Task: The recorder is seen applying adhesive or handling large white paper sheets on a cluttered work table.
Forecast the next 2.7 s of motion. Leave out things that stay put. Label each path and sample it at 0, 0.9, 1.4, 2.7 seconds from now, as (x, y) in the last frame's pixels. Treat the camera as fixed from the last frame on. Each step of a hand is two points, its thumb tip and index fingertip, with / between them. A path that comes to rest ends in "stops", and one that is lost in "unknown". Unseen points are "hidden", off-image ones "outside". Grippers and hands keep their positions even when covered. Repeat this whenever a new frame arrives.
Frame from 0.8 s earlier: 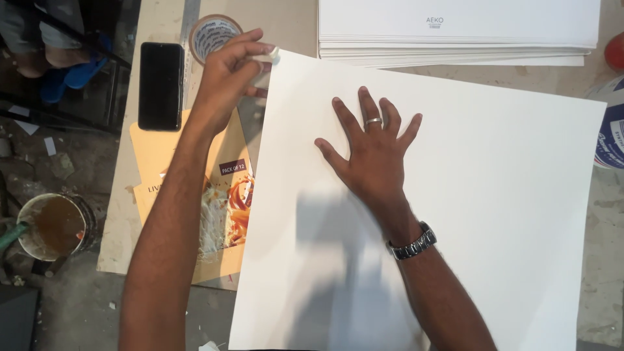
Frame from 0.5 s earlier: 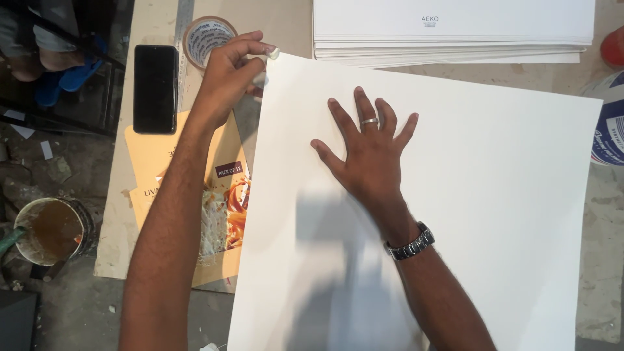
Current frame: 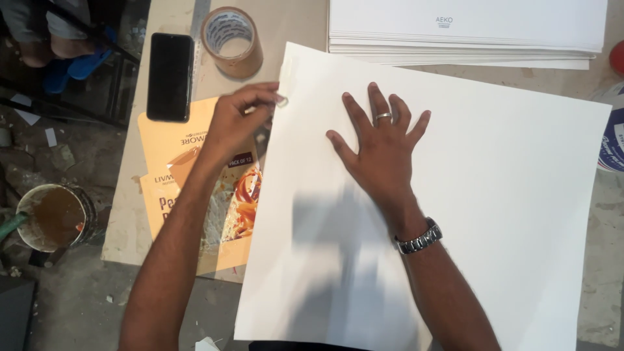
left hand: (270, 109)/(280, 102) (236, 295)/(244, 291) (227, 294)/(243, 283) (270, 61)/(284, 51)
right hand: (328, 137)/(345, 98) (334, 124)/(349, 88) (336, 129)/(340, 109) (319, 140)/(336, 106)

